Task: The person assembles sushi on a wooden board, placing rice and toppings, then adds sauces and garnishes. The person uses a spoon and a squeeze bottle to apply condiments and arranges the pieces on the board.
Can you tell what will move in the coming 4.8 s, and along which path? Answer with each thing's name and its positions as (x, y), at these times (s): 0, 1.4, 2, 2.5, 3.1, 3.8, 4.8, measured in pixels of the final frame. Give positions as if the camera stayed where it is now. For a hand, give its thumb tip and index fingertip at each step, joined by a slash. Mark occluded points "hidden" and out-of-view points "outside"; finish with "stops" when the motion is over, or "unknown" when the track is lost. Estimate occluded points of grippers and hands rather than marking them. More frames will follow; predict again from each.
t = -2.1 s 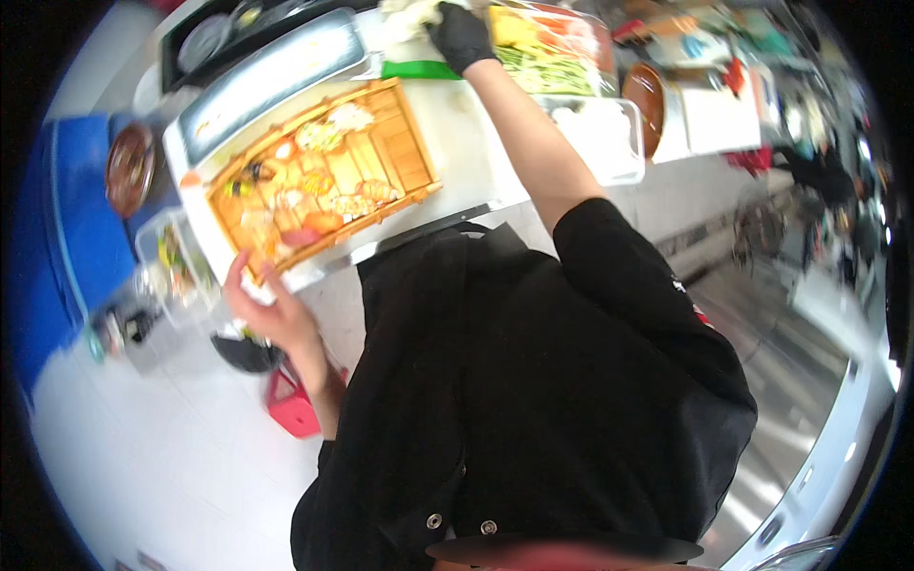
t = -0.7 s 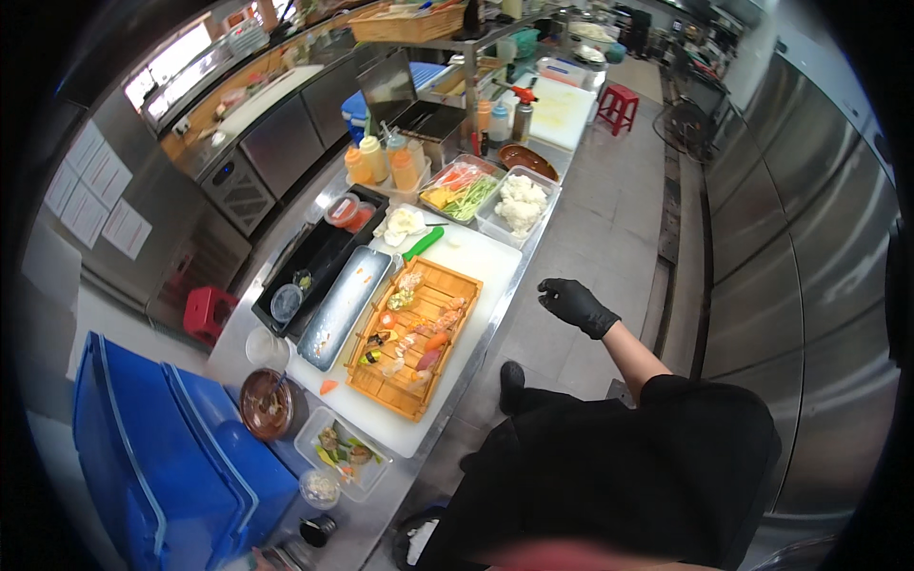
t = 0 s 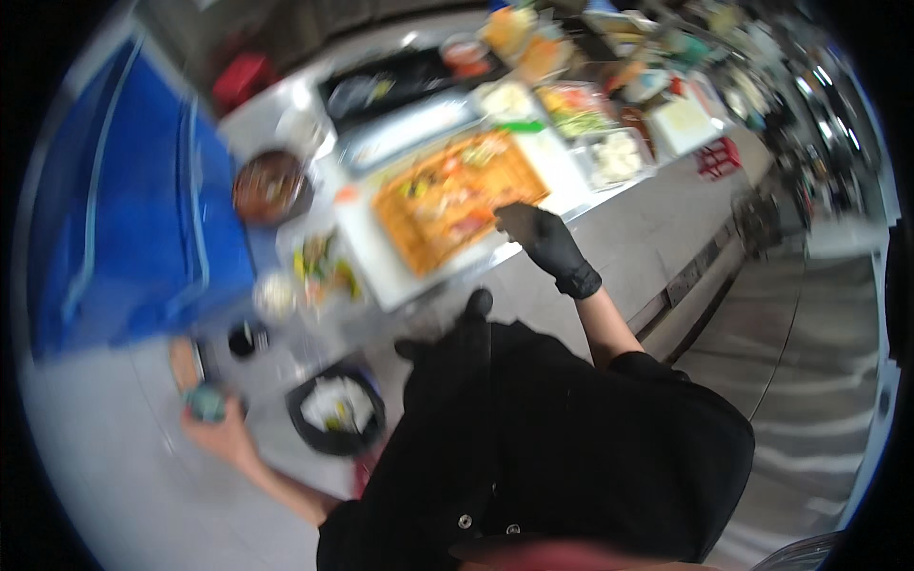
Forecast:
round teal lid: (206, 404) (246, 384) stops
small pale butter slice: hidden hidden hidden (198, 354) (374, 300) (523, 239) hidden
left hand: (226, 397)/(187, 402) (327, 405)/(312, 408) (350, 425)/(336, 425) (261, 393)/(250, 415) (374, 310)/(363, 297) (524, 244)/(522, 233) (458, 226)/(455, 219)
right hand: (503, 227)/(496, 213) (207, 349)/(194, 349) (214, 353)/(208, 344) (194, 353)/(197, 340) (382, 307)/(375, 298) (527, 237)/(522, 227) (525, 216)/(522, 210)

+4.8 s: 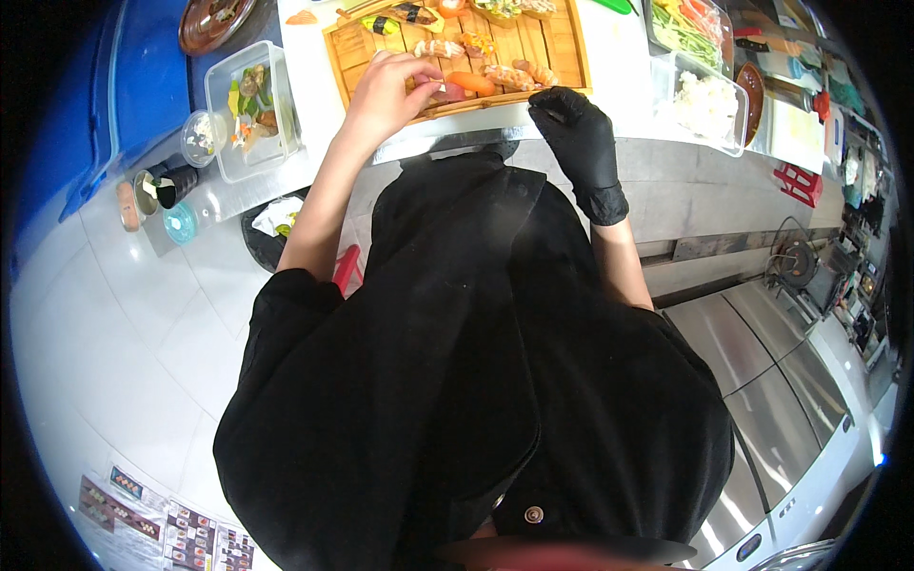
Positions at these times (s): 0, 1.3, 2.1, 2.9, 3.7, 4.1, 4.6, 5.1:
left hand: (436, 85)/(436, 75) (399, 84)/(404, 80) (393, 85)/(395, 83) (390, 86)/(394, 84) (385, 104)/(395, 96) (394, 100)/(387, 95) (399, 100)/(395, 89) (401, 99)/(398, 93)
right hand: (533, 110)/(535, 99) (425, 88)/(435, 87) (436, 86)/(429, 88) (424, 76)/(430, 85) (441, 93)/(417, 96) (426, 85)/(422, 85) (413, 92)/(423, 85) (415, 93)/(427, 82)

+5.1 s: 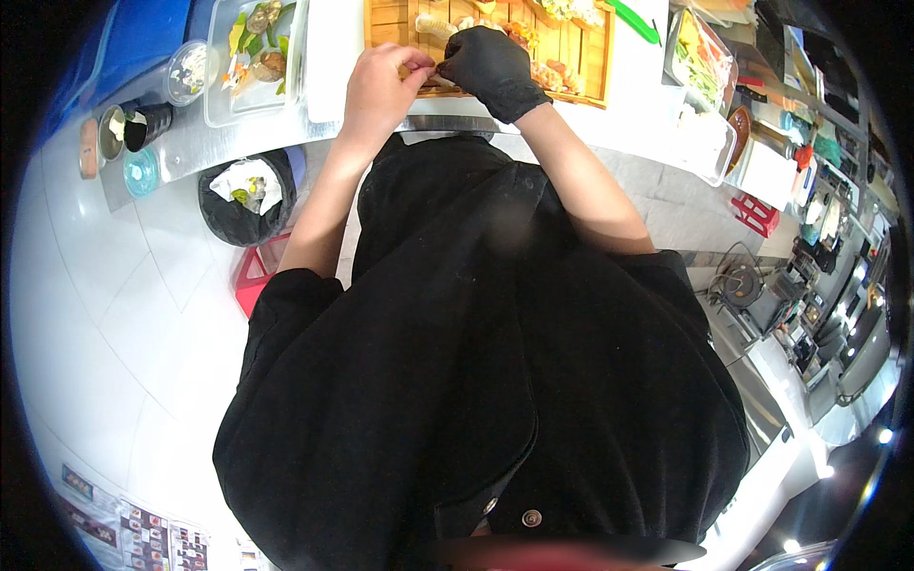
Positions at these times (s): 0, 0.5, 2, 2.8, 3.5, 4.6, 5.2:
round teal lid: (140, 171) (140, 171) (140, 171) (115, 117) (110, 126) stops
left hand: (428, 69)/(426, 62) (436, 71)/(428, 53) (200, 171)/(181, 186) (140, 97)/(100, 119) (271, 196)/(251, 209) (453, 231)/(448, 231) (413, 198)/(406, 198)
right hand: (440, 67)/(452, 58) (449, 62)/(448, 55) (87, 149)/(95, 136) (323, 23)/(319, 22) (657, 18)/(658, 16) outside unknown

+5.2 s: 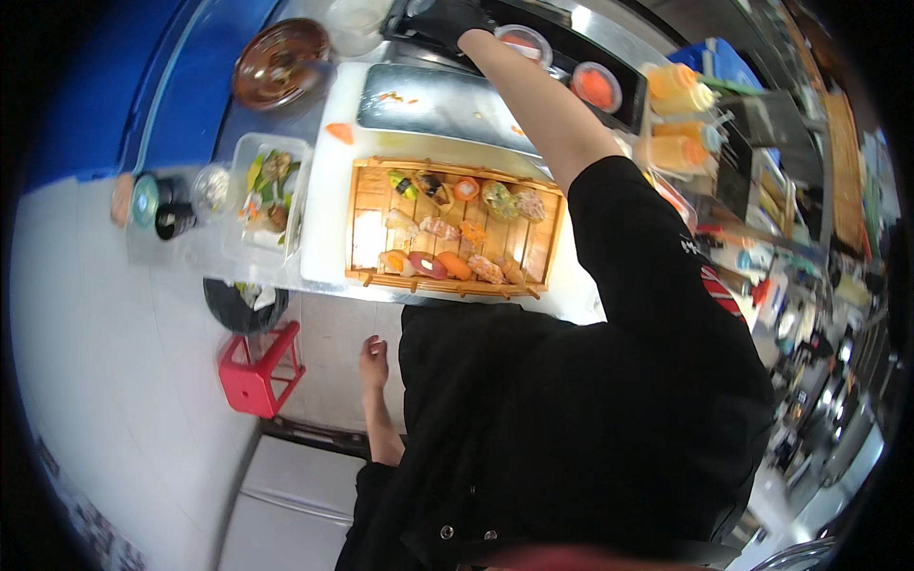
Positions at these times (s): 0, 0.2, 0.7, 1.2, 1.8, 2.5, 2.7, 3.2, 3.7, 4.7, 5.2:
clear tub of black roe: (424, 14) (508, 49) (578, 391) (604, 388) (598, 362) (571, 281) stops
clear round tub lid: (424, 10) (507, 44) (575, 389) (608, 388) (612, 409) (602, 160) stops
metal spoon: (297, 71) (297, 71) (297, 71) (297, 71) (297, 71) (297, 71) (297, 71) (300, 51) (262, 6) (615, 286) (583, 291)
left hand: (382, 341)/(377, 338) (360, 316)/(365, 310) (596, 370)/(604, 358) (635, 354)/(629, 353) (605, 408)/(616, 396) (585, 178)/(598, 168) (489, 119)/(492, 104) (308, 59)/(312, 47) (294, 18)/(295, 10) (524, 327)/(527, 311) (528, 335)/(530, 322)
right hand: (410, 19)/outside (472, 78)/(512, 10) (606, 347)/(596, 323) (620, 344)/(609, 327) (620, 351)/(608, 326) (602, 279)/(619, 265) (620, 289)/(630, 275) (612, 286)/(622, 271) (608, 290)/(617, 276) (610, 283)/(608, 277) (575, 292)/(571, 284)

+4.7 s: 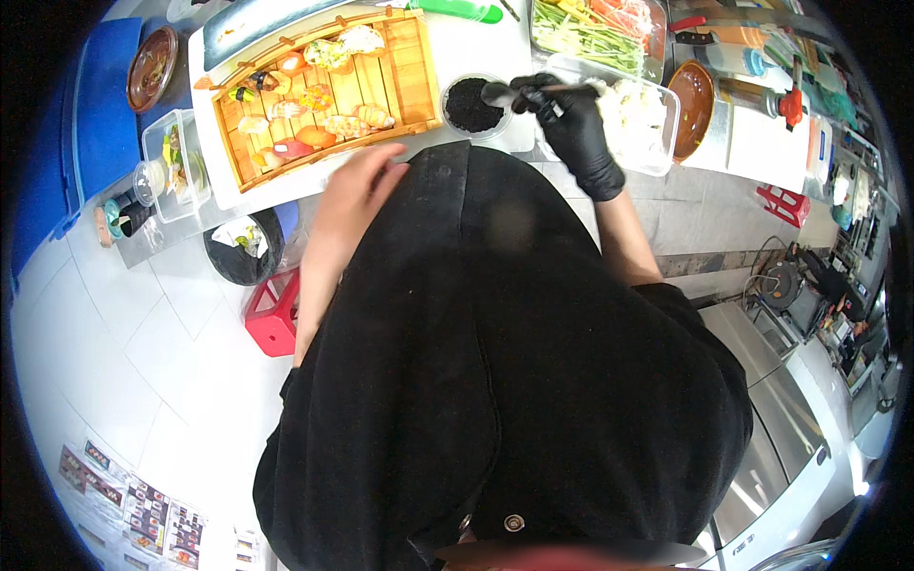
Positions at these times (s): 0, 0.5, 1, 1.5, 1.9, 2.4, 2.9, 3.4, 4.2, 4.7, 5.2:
metal spoon: (531, 91) (509, 119) (521, 109) (269, 112) (265, 118) (272, 117) (301, 100) (433, 61) (413, 44) (546, 100) (508, 121)
left hand: (394, 172)/(398, 154) (420, 184)/(426, 169) (370, 201)/(375, 186) (259, 166)/(248, 155) (267, 158)/(262, 153) (270, 157)/(266, 156) (253, 171)/(244, 167) (272, 250)/(264, 231) (212, 187)/(208, 168) (233, 137)/(234, 122) (335, 134)/(336, 124)
right hand: (523, 90)/(518, 83) (499, 121)/(493, 114) (539, 94)/(516, 94) (281, 97)/(277, 106) (279, 109)/(277, 113) (284, 112)/(280, 115) (321, 78)/(315, 90) (470, 34)/(452, 39) (458, 19)/(436, 25) (584, 87)/(555, 83) (516, 135)/(510, 123)

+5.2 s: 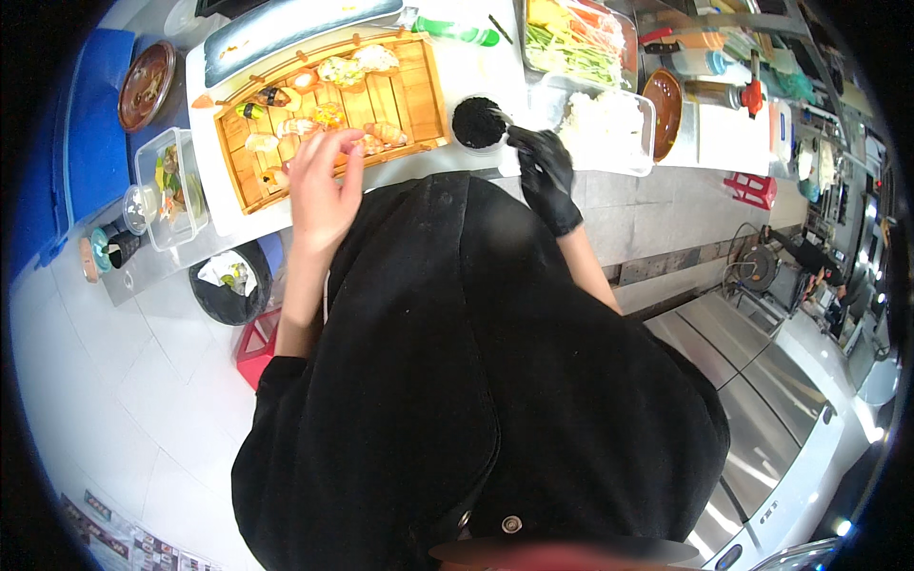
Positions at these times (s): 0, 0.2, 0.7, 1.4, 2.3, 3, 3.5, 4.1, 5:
clear round tub lid: (450, 9) (450, 9) (445, 12) (489, 120) (502, 125) hidden hidden hidden (340, 119)
metal spoon: (517, 134) (530, 120) (587, 80) (505, 2) (469, 10) (469, 10) (469, 10) (469, 10) hidden
cream mayonnaise squeeze bottle: hidden hidden hidden hidden outside outside (540, 72) (329, 170) (248, 62)
left hand: (358, 147)/(359, 138) (414, 136)/(413, 119) (459, 31)/(460, 7) (499, 120)/(497, 83) (523, 146)/(522, 91) (525, 118)/(513, 59) (538, 112)/(463, 11) (270, 223)/(218, 158) (203, 167)/(207, 154)
right hand: (521, 148)/(516, 137) (540, 127)/(527, 122) (605, 70)/(575, 68) outside outside outside (486, 65)/(488, 12) (349, 194)/(366, 147) (257, 72)/(276, 35)

